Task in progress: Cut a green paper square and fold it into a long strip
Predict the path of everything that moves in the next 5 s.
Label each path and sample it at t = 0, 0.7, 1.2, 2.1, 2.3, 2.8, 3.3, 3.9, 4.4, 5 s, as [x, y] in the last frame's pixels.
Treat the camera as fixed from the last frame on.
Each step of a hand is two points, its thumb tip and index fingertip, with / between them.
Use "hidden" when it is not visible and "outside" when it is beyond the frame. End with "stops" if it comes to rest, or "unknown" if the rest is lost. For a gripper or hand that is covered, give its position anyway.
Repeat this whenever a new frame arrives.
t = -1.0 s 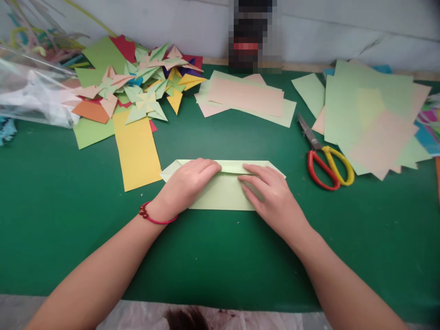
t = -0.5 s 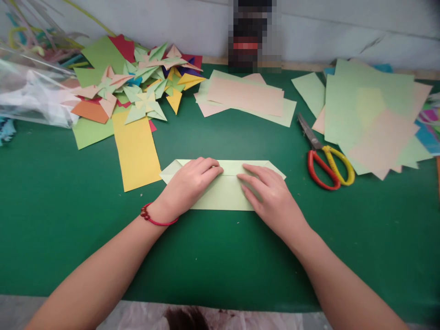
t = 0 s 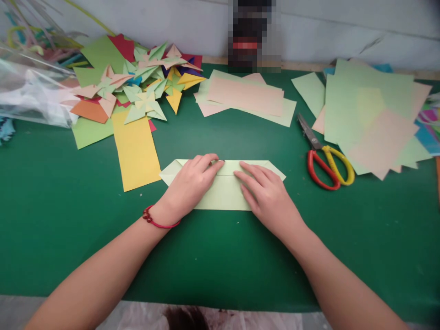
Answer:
left hand: [214, 173]/[223, 164] [212, 176]/[224, 173] [215, 178]/[226, 175] [216, 172]/[223, 164] [217, 174]/[222, 167] [215, 173]/[222, 167] [215, 172]/[222, 168] [221, 177]/[226, 172] [200, 169]/[212, 171] [207, 177]/[213, 173]

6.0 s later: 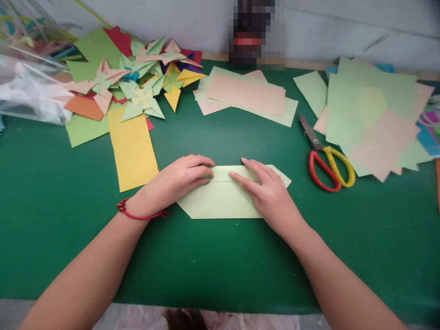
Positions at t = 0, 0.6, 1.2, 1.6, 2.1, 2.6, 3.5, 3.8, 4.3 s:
left hand: [208, 179]/[213, 179] [219, 188]/[232, 176] [212, 177]/[222, 171] [218, 178]/[222, 170] [218, 177]/[225, 167] [216, 178]/[200, 169] [210, 178]/[218, 176] [209, 176]/[222, 168] [208, 175]/[222, 165]
right hand: [250, 185]/[232, 174] [251, 186]/[232, 173] [252, 186]/[232, 175] [252, 186]/[232, 175] [241, 183]/[229, 168] [238, 181]/[229, 165] [238, 182]/[229, 166] [238, 181]/[228, 165] [246, 180]/[240, 164]

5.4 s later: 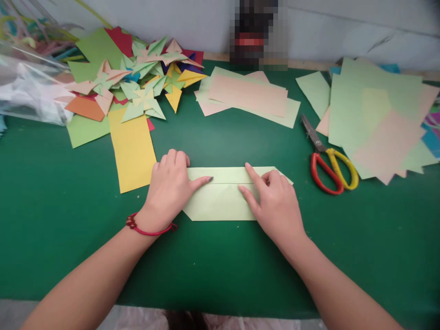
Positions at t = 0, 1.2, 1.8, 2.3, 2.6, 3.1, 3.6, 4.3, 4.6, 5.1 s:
left hand: [207, 177]/[188, 167] [223, 187]/[220, 183] [225, 195]/[224, 189] [218, 217]/[220, 213] [215, 215]/[218, 216] [210, 212]/[215, 217] [218, 213]/[224, 206] [214, 212]/[218, 214] [214, 212]/[224, 211] [207, 211]/[220, 213]
right hand: [244, 187]/[249, 165] [236, 193]/[242, 196] [233, 196]/[232, 187] [235, 196]/[230, 189] [234, 198]/[230, 189] [243, 218]/[237, 208] [251, 211]/[246, 213] [249, 213]/[250, 218] [250, 213]/[239, 207] [248, 211]/[244, 213]

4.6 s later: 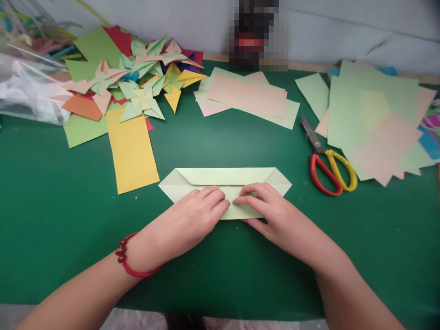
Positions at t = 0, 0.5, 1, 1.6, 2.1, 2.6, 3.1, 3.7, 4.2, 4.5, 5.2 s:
left hand: [213, 214]/[224, 212] [207, 213]/[219, 215] [214, 203]/[217, 209] [215, 195]/[214, 199] [216, 207]/[221, 205] [215, 205]/[220, 209] [218, 198]/[216, 198] [218, 196]/[213, 190] [216, 196]/[215, 190] [216, 195]/[214, 191] [211, 190]/[213, 193]
right hand: [249, 214]/[238, 208] [248, 213]/[244, 215] [245, 203]/[249, 207] [243, 205]/[244, 205] [246, 205]/[245, 209] [245, 206]/[243, 206] [245, 199]/[245, 200] [249, 190]/[253, 188] [250, 187]/[252, 187] stops

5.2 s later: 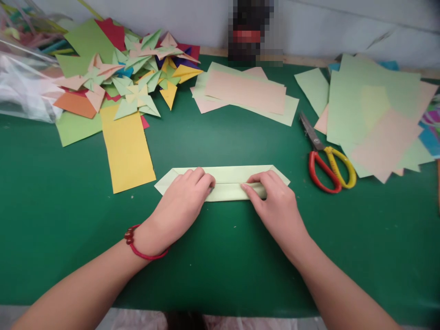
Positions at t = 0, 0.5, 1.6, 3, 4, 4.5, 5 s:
left hand: [208, 188]/[210, 191] [208, 188]/[210, 191] [214, 192]/[221, 188] [214, 194]/[228, 187] [217, 192]/[224, 184] [219, 193]/[224, 185] [221, 194]/[224, 189]
right hand: [247, 184]/[248, 185] [247, 185]/[248, 185] [245, 186]/[252, 183] [259, 180]/[258, 187] [232, 185]/[236, 187] [231, 185]/[236, 188] [232, 186]/[237, 192]

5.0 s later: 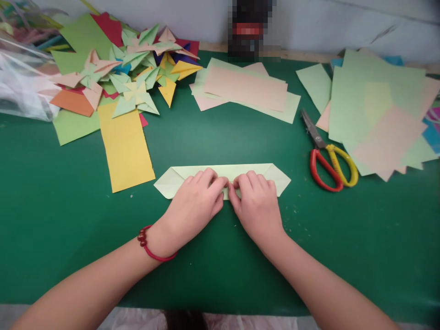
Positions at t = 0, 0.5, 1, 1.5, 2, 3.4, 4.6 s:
left hand: [221, 192]/[224, 188] [225, 193]/[224, 187] [227, 193]/[224, 188] [217, 194]/[224, 188] [215, 195]/[224, 189] [186, 202]/[194, 203] [207, 196]/[206, 200]
right hand: [232, 184]/[237, 191] [231, 186]/[237, 191] [232, 185]/[236, 191] [229, 189]/[235, 191] [234, 194]/[234, 192] stops

